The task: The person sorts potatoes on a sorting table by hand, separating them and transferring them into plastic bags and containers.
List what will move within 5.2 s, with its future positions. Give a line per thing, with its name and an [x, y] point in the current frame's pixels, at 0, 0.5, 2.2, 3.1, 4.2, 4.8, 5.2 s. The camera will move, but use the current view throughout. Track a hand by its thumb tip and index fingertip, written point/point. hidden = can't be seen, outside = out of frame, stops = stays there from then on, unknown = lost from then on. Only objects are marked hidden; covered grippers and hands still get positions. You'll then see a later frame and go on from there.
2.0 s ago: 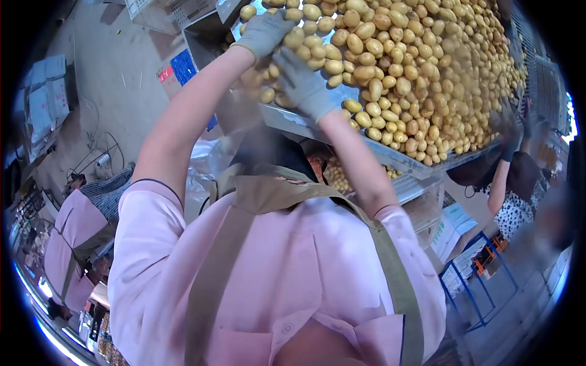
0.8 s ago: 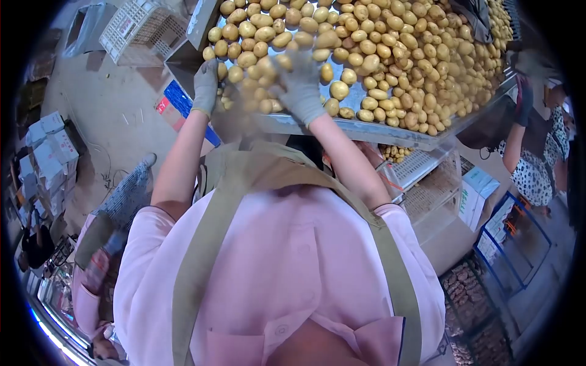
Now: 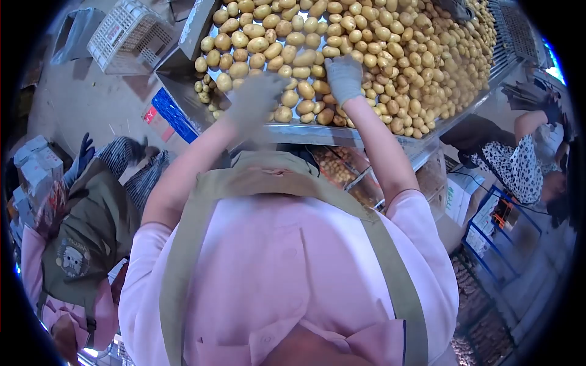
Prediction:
handful of small potatoes: hidden hidden [355, 108] hidden [384, 173] hidden hidden
oval yellow potato: hidden hidden hidden [364, 76] [459, 165] hidden hidden
left hand: [276, 90]/[285, 81] [307, 64]/[301, 57] [350, 123]/[358, 108] [353, 87]/[346, 87] [452, 176]/[441, 164] [342, 100]/[342, 96] [364, 95]/[362, 93]
right hand: [333, 68]/[333, 67] [338, 98]/[336, 97] [355, 100]/[345, 88] [405, 78]/[404, 74] [390, 170]/[382, 173] [407, 138]/[420, 137] [373, 109]/[394, 103]

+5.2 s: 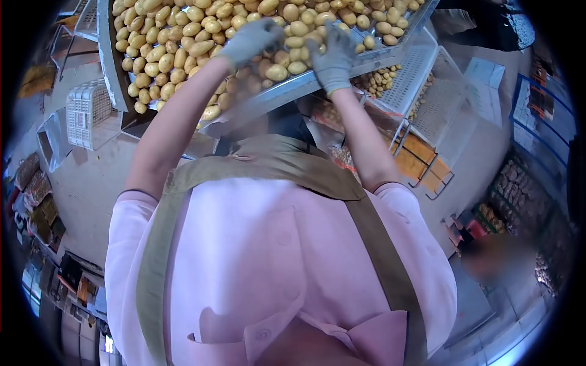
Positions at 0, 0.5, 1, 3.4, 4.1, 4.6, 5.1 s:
small yellow potato: hidden hidden [302, 103] [338, 97] hidden hidden hidden
left hand: [279, 35]/[279, 33] [266, 92]/[268, 87] [298, 115]/[297, 94] [350, 100]/[352, 79] [255, 57]/[261, 37] [234, 1]/outside [270, 52]/[273, 33]
right hand: [308, 41]/[328, 21] [305, 14]/[311, 1] [306, 99]/[293, 89] [340, 102]/[346, 87] [307, 1]/outside [229, 53]/[225, 33] [394, 106]/[393, 100]

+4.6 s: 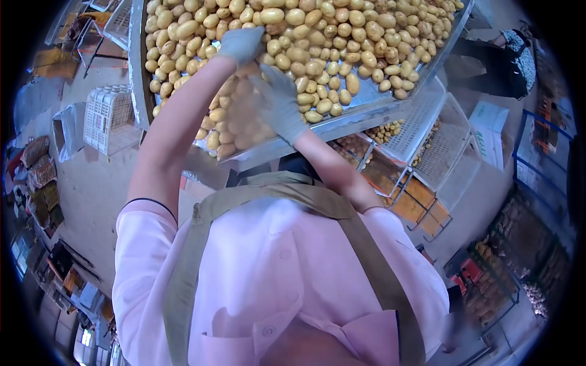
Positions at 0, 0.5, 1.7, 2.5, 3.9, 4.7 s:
handful of blemished potatoes: hidden hidden [385, 7] [360, 49] [360, 112] [393, 166]
left hand: [262, 45]/[260, 33] [292, 108]/[297, 89] [283, 42]/[278, 28] outside [324, 61]/[324, 65] [330, 175]/[333, 169]
right hand: [254, 100]/[252, 79] [398, 158]/[398, 152] [378, 4]/outside [353, 49]/[354, 33] [395, 109]/[362, 83] [405, 155]/[394, 148]

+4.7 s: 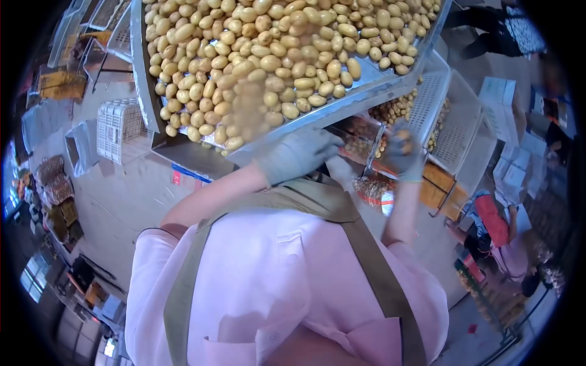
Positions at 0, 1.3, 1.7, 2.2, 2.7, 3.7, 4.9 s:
yellow potato: hidden hidden [317, 15] [353, 134] [429, 205] hidden hidden
left hand: [335, 150]/[338, 144] [196, 136]/[198, 133] [195, 138]/[192, 135] [303, 66]/[309, 49] [309, 66]/[311, 47] [210, 137]/[217, 127] [222, 147]/[193, 134]
right hand: [414, 128]/[402, 122] [247, 98]/[252, 71] [307, 18]/[315, 13] [363, 127]/[361, 121] [426, 201]/[430, 201] [259, 134]/[249, 103] [263, 72]/[266, 55]

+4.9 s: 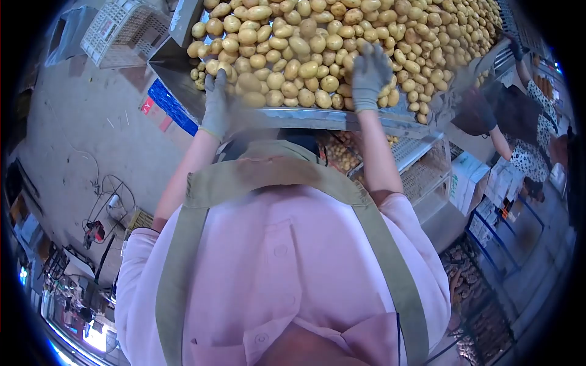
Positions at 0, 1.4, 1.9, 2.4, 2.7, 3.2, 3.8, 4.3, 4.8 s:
oval yellow potato: hidden [379, 34] [400, 72] [431, 147] hidden hidden hidden hidden hidden
left hand: [244, 98]/[221, 68] [229, 80]/[223, 76] [218, 74]/[222, 75] [218, 73]/[229, 72] [219, 73]/[226, 74] [228, 94]/[221, 79] [208, 84]/[205, 70] [220, 100]/[199, 70] [206, 97]/[196, 75]
right hand: [341, 57]/[353, 46] [358, 31]/[372, 20] [388, 71]/[404, 64] [424, 139]/[433, 136] [353, 76]/[373, 67] [344, 97]/[352, 81] [250, 94]/[247, 64] [222, 56]/[220, 32] [280, 120]/[280, 91]

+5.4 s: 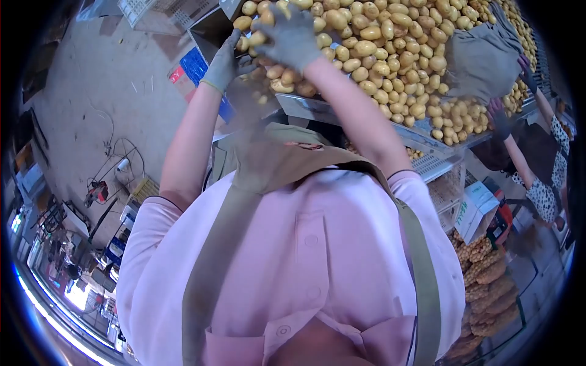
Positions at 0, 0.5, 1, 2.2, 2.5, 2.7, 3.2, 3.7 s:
left hand: [237, 33]/[248, 38] [249, 44]/[254, 43] [246, 29]/[249, 34] [288, 72]/[290, 57] [291, 57]/[295, 42] [293, 61]/[295, 51] [296, 69]/[302, 54] [318, 35]/[322, 27]
right hand: [262, 44]/[260, 22] [291, 90]/[294, 61] [271, 50]/[275, 31] [309, 86]/[313, 70] [358, 77]/[380, 61] [309, 70]/[318, 53] [332, 93]/[335, 73] [380, 89]/[411, 79]

